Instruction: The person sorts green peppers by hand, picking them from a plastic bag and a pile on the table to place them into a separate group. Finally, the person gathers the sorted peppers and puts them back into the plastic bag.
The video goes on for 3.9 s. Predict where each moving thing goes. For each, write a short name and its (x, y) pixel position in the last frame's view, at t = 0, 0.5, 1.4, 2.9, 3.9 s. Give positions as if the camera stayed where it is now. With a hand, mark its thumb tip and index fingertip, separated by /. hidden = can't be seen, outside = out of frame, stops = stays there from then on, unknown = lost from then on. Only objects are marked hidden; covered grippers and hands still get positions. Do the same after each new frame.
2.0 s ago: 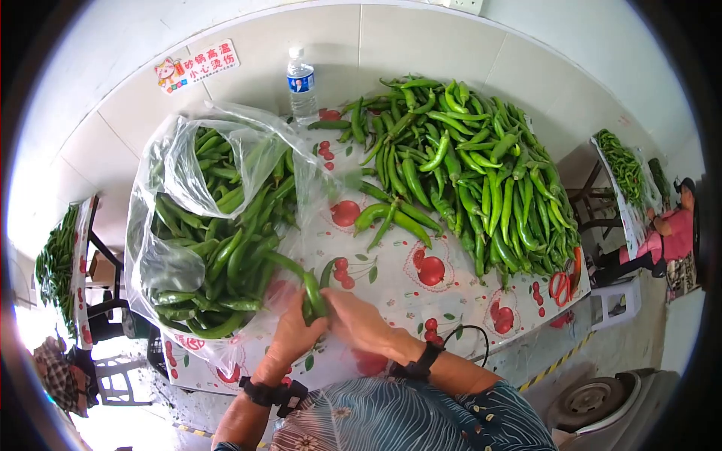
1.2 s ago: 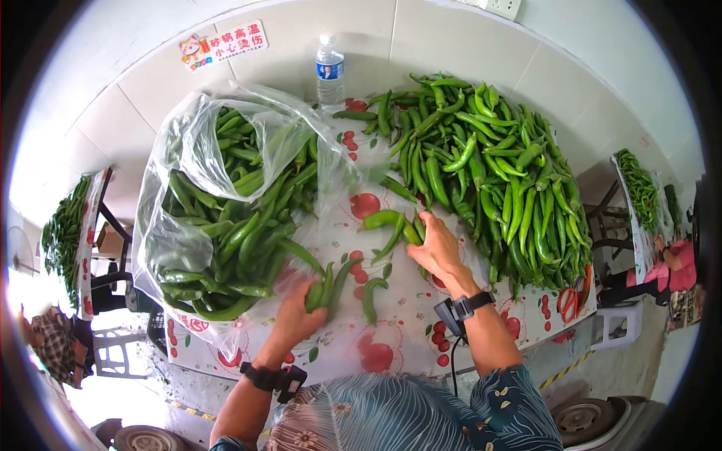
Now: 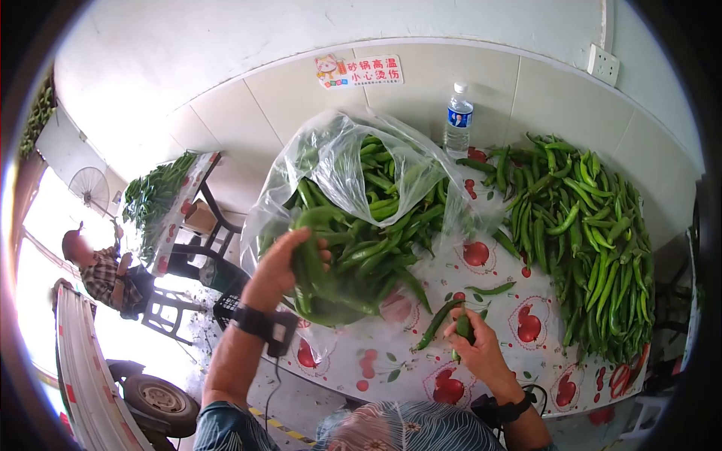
handful of green peppers: (312, 250) (290, 202) hidden hidden hidden
bunch of green peppers: hidden hidden hidden (521, 229) (509, 304)
left hand: (304, 229)/(315, 231) (281, 206)/(273, 191) (349, 169)/(351, 173) (369, 250)/(367, 204) (370, 249)/(367, 206)
right hand: (450, 337)/(455, 314) (458, 338)/(459, 319) (454, 337)/(459, 318) (502, 243)/(508, 210) (503, 312)/(507, 294)

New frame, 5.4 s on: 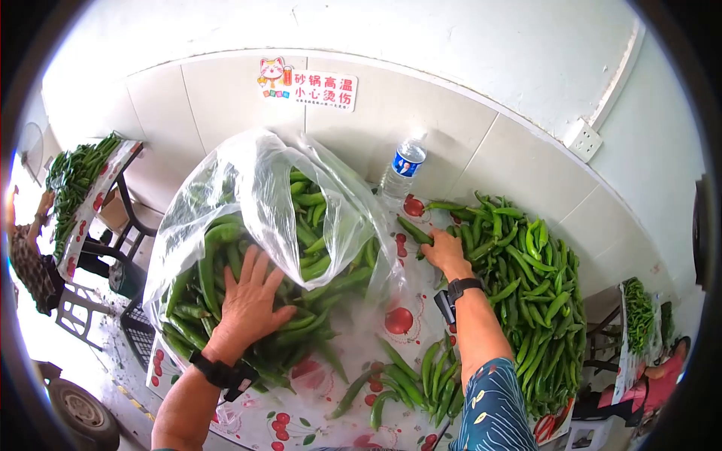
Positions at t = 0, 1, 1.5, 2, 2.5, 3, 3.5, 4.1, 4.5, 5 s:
clear plastic bag of peppers: (271, 254) (271, 254) (271, 254) (266, 258) (273, 262) (272, 270) stops
handful of light green peppers: hidden hidden hidden hidden hidden (377, 310) (409, 309) (438, 326) (419, 354) (312, 347)
left hand: (288, 313)/(281, 266) (288, 310)/(282, 266) (288, 312)/(282, 268) (286, 308)/(283, 264) (338, 329)/(355, 303) (369, 336)/(370, 310) (387, 332)/(398, 307) (419, 333)/(427, 308) (394, 367)/(405, 346) (299, 376)/(298, 339)
right hand: (426, 248)/(428, 238) (429, 352)/(432, 338) (431, 328)/(444, 296) (329, 318)/(329, 315) (343, 357)/(344, 354) (434, 421)/(437, 409) (455, 418)/(473, 403) stops

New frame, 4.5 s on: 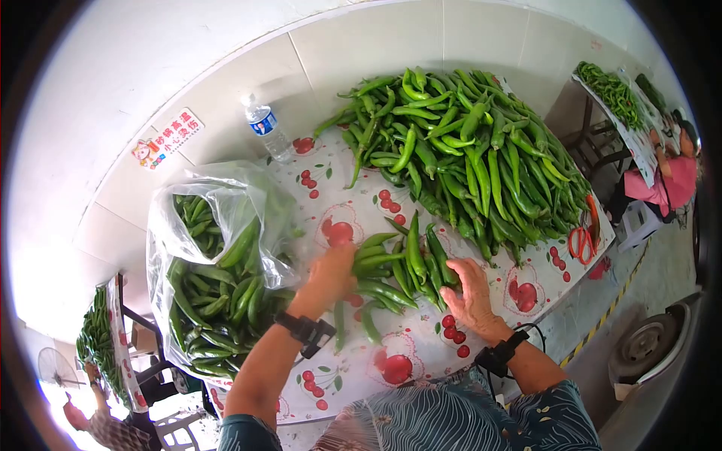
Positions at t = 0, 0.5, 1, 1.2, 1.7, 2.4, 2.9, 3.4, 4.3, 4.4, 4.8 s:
bunch of green peppers: (406, 268) (406, 268) (406, 268) (406, 268) (406, 268) (406, 268) (406, 268) (387, 282) (393, 271) stops
handful of light green peppers: (368, 250) (244, 294) (202, 248) (193, 218) hidden hidden hidden hidden hidden hidden hidden
handful of dark green peppers: hidden hidden hidden hidden hidden hidden (382, 289) (365, 289) (198, 267) (197, 255) (195, 201)
large dark green pepper: (440, 257) (440, 257) (440, 257) (440, 257) (440, 257) (440, 257) (440, 257) (413, 295) (420, 270) stops
left hand: (353, 275)/(350, 252) (249, 322)/(233, 295) (210, 269)/(200, 254) (193, 238)/(185, 220) (217, 207)/(206, 189) (205, 183)/(204, 167) (212, 241)/(216, 224) (361, 309)/(355, 266) (198, 281)/(181, 271) (202, 260)/(187, 253) (211, 216)/(201, 208)
right hand: (446, 291)/(452, 262) (446, 291)/(452, 265) (444, 292)/(451, 266) (444, 291)/(451, 265) (446, 290)/(451, 264) (446, 286)/(448, 261) (445, 289)/(452, 261) (427, 316)/(420, 288) (441, 307)/(437, 286) stops

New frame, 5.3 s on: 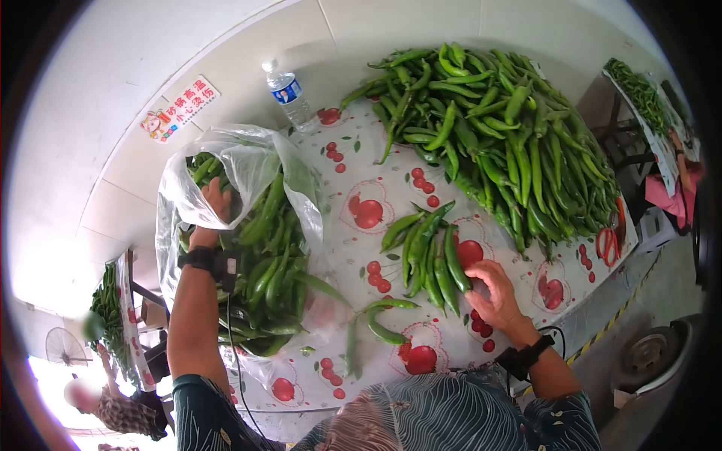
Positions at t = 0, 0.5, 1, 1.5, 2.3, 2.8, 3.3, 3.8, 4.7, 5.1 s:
long thin green pepper: (351, 343) (351, 343) (351, 343) (351, 343) (351, 343) (351, 343) (351, 343) (358, 329) (371, 305) (355, 295)
bunch of green peppers: (425, 254) (425, 254) (430, 261) (422, 263) (425, 270) stops
small handful of green peppers: (406, 228) (406, 228) (424, 226) (411, 231) (210, 249) hidden hidden hidden hidden hidden
left hand: (225, 194)/(214, 177) (228, 248)/(223, 228) (421, 256)/(415, 212) (405, 255)/(396, 224) (218, 274)/(200, 244) (234, 219)/(230, 194) (273, 280)/(262, 257) (364, 344)/(369, 310) (384, 328)/(366, 304) (356, 316)/(342, 306)

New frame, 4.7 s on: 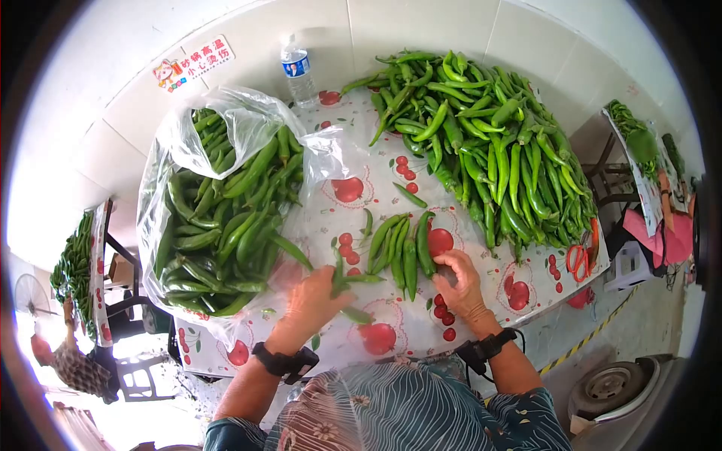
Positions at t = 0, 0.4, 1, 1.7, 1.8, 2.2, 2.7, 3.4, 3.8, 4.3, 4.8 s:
long thin green pepper: (338, 275) (322, 260) hidden hidden hidden hidden hidden hidden hidden hidden hidden
bunch of green peppers: (395, 248) (395, 248) (395, 248) (403, 256) (406, 261) (395, 275) (196, 211) hidden hidden hidden hidden
light green pepper: hidden hidden hidden (408, 267) (408, 267) (408, 267) (408, 267) (408, 267) (408, 267) (409, 214) (437, 216)
short pointed green pepper: (411, 196) (411, 196) (411, 196) (411, 196) (411, 196) (411, 196) (411, 196) (411, 196) (411, 196) (411, 196) (419, 215)
left hand: (348, 298)/(333, 272) (323, 278)/(310, 267) (201, 225)/(189, 195) (407, 261)/(405, 215) (410, 267)/(414, 224) (380, 285)/(396, 250) (214, 220)/(219, 171) (273, 225)/(273, 206) (369, 247)/(372, 225) (378, 234)/(391, 208) (414, 233)/(419, 213)

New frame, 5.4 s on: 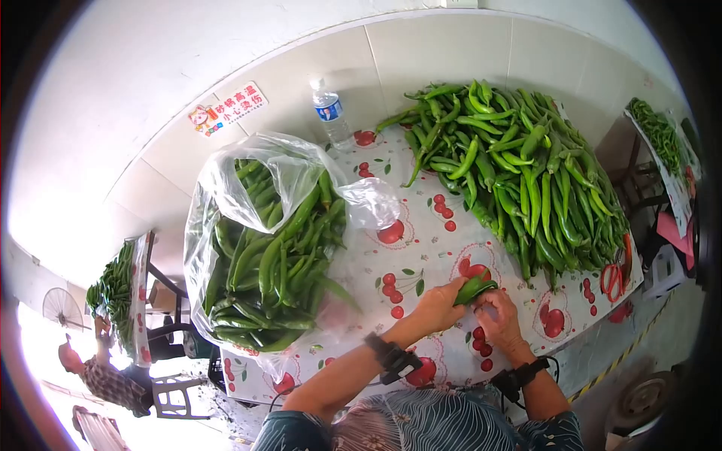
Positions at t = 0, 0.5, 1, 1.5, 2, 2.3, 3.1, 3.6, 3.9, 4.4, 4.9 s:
large dark green pepper: (478, 290) (280, 260) (251, 238) hidden hidden hidden hidden hidden hidden hidden hidden
light green pepper: (467, 290) (249, 276) (236, 242) hidden hidden hidden hidden hidden hidden hidden hidden
left hand: (462, 305)/(466, 279) (266, 293)/(257, 257) (240, 258)/(234, 231) (248, 207)/(233, 172) (241, 222)/(235, 192) (255, 242)/(243, 208) (261, 262)/(231, 230) stops
right hand: (480, 311)/(481, 305) (480, 309)/(480, 306) (480, 310)/(480, 306) (480, 309)/(480, 304) (478, 311)/(480, 303) (480, 306)/(482, 302) (456, 269)/(453, 245) (449, 173)/(443, 159) (445, 169)/(441, 155) (445, 189)/(438, 166) (433, 216)/(428, 209)

